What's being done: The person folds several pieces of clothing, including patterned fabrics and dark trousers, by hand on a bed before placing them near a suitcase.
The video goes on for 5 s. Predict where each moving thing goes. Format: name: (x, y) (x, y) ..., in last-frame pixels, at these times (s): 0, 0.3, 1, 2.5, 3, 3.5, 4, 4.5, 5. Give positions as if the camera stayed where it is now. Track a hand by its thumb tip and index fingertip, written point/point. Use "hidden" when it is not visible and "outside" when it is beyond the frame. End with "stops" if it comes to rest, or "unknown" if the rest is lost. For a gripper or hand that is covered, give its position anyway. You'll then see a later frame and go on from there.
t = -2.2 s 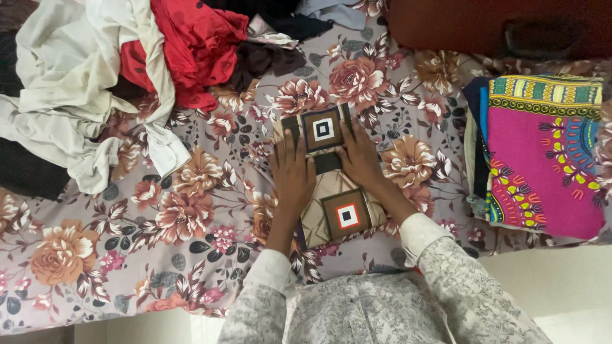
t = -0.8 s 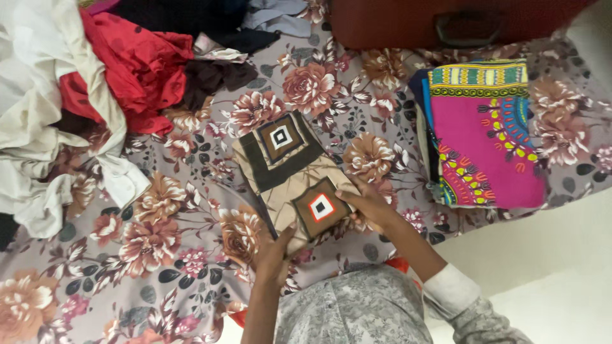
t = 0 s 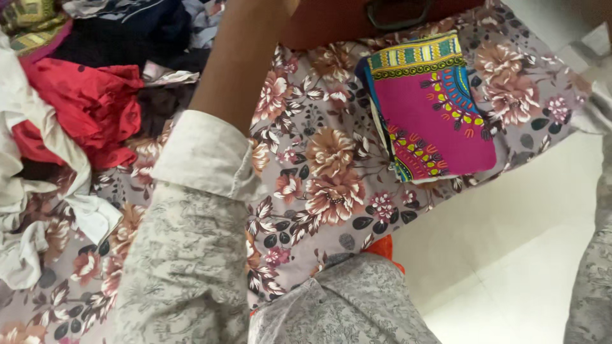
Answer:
folded beige cloth with square patterns: (377, 87) (437, 37) (432, 101) (422, 99) stops
left hand: (331, 7)/outside (403, 79)/(389, 40) (421, 162)/(414, 136) (414, 104)/(394, 74) (414, 101)/(394, 74) (413, 102)/(395, 72) (415, 98)/(396, 69) (413, 76)/(392, 55) (413, 72)/(386, 56)

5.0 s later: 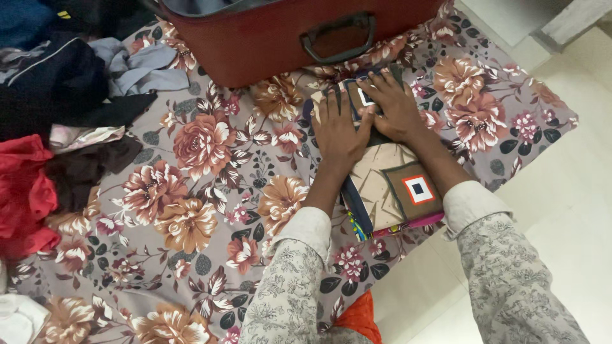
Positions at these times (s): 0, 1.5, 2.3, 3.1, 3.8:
left hand: (371, 111)/(341, 90) (419, 198)/(391, 159) (415, 201)/(391, 160) (328, 219)/(325, 182) (195, 274)/(177, 240)
right hand: (361, 113)/(361, 81) (399, 184)/(405, 144) (404, 181)/(408, 148) (337, 195)/(334, 169) (199, 279)/(192, 224)

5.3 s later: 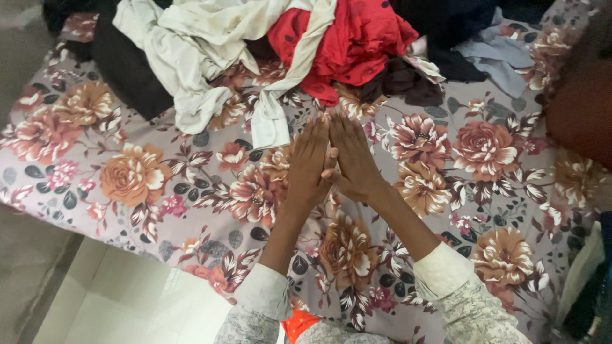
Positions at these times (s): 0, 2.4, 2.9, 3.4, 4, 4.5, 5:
black pinstriped trousers: hidden hidden (359, 239) (358, 221) (378, 252) (468, 305) outside
right hand: (322, 172)/(333, 119) (317, 137)/(347, 103) (470, 280)/(451, 268) (533, 278)/(516, 276) (387, 283)/(406, 215) outside/(604, 285) outside/(576, 291)

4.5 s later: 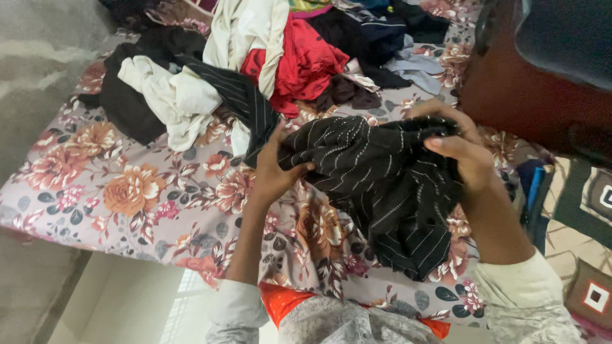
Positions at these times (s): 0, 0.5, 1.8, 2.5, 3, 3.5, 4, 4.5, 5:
black pinstriped trousers: (368, 177) (336, 184) (317, 111) (342, 177) (339, 174) (328, 188) (323, 187) (333, 187) (345, 174)
left hand: (308, 165)/(282, 129) (274, 176)/(271, 156) (49, 62)/(41, 46) (279, 224)/(245, 200) (199, 180)/(184, 164) (234, 256)/(215, 227) (160, 233)/(154, 216) (251, 140)/(249, 114) (227, 102)/(224, 97)
right hand: (433, 146)/(415, 121) (412, 197)/(407, 133) (465, 95)/(445, 80) (447, 205)/(481, 191) (458, 220)/(469, 202) (457, 232)/(471, 216) (454, 227)/(463, 214) (427, 167)/(438, 151) (482, 145)/(485, 145)

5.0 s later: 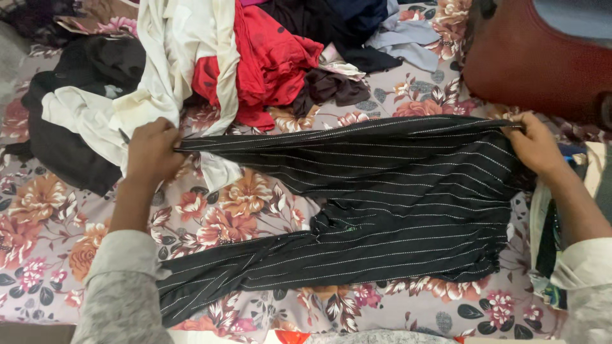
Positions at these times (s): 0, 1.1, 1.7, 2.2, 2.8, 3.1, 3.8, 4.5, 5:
black pinstriped trousers: (344, 203) (313, 247) (313, 260) (312, 258) (319, 229) (329, 217) (320, 224) (312, 217) (312, 221)
left hand: (182, 146)/(177, 141) (80, 285)/(81, 270) outside/(122, 307) (136, 295)/(109, 289) (102, 229)/(92, 227) (137, 220)/(125, 223) (145, 222)/(121, 211) (361, 245)/(338, 205) (341, 197)/(338, 188)
right hand: (505, 130)/(508, 128) (503, 208)/(503, 187) (500, 266)/(485, 234) (449, 232)/(459, 195) (490, 198)/(503, 188) (478, 203)/(485, 190) (481, 208)/(494, 199) (485, 202)/(501, 173) (491, 198)/(508, 192)

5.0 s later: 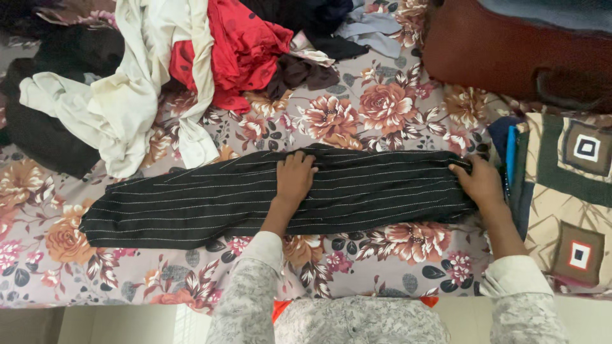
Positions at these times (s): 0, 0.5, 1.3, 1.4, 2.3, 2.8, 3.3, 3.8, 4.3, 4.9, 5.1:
black pinstriped trousers: (292, 194) (296, 189) (291, 191) (291, 191) (291, 191) (291, 191) (294, 196) (296, 182) (297, 186) (298, 192) (296, 194)
left hand: (317, 169)/(314, 160) (308, 155)/(300, 153) (350, 184)/(345, 157) (363, 193)/(354, 161) (352, 188)/(332, 158) (319, 194)/(318, 186) (296, 233)/(293, 226) (275, 223)/(277, 215) (320, 240)/(319, 226) (318, 244)/(317, 238) (336, 253)/(326, 239)
right hand: (452, 166)/(467, 161) (396, 161)/(400, 145) (376, 180)/(392, 149) (393, 173)/(414, 145) (419, 185)/(449, 159) (401, 202)/(421, 171) (363, 230)/(364, 224) (377, 215)/(375, 206) (381, 195)/(380, 190) (381, 203)/(381, 195) (371, 217)/(375, 209)

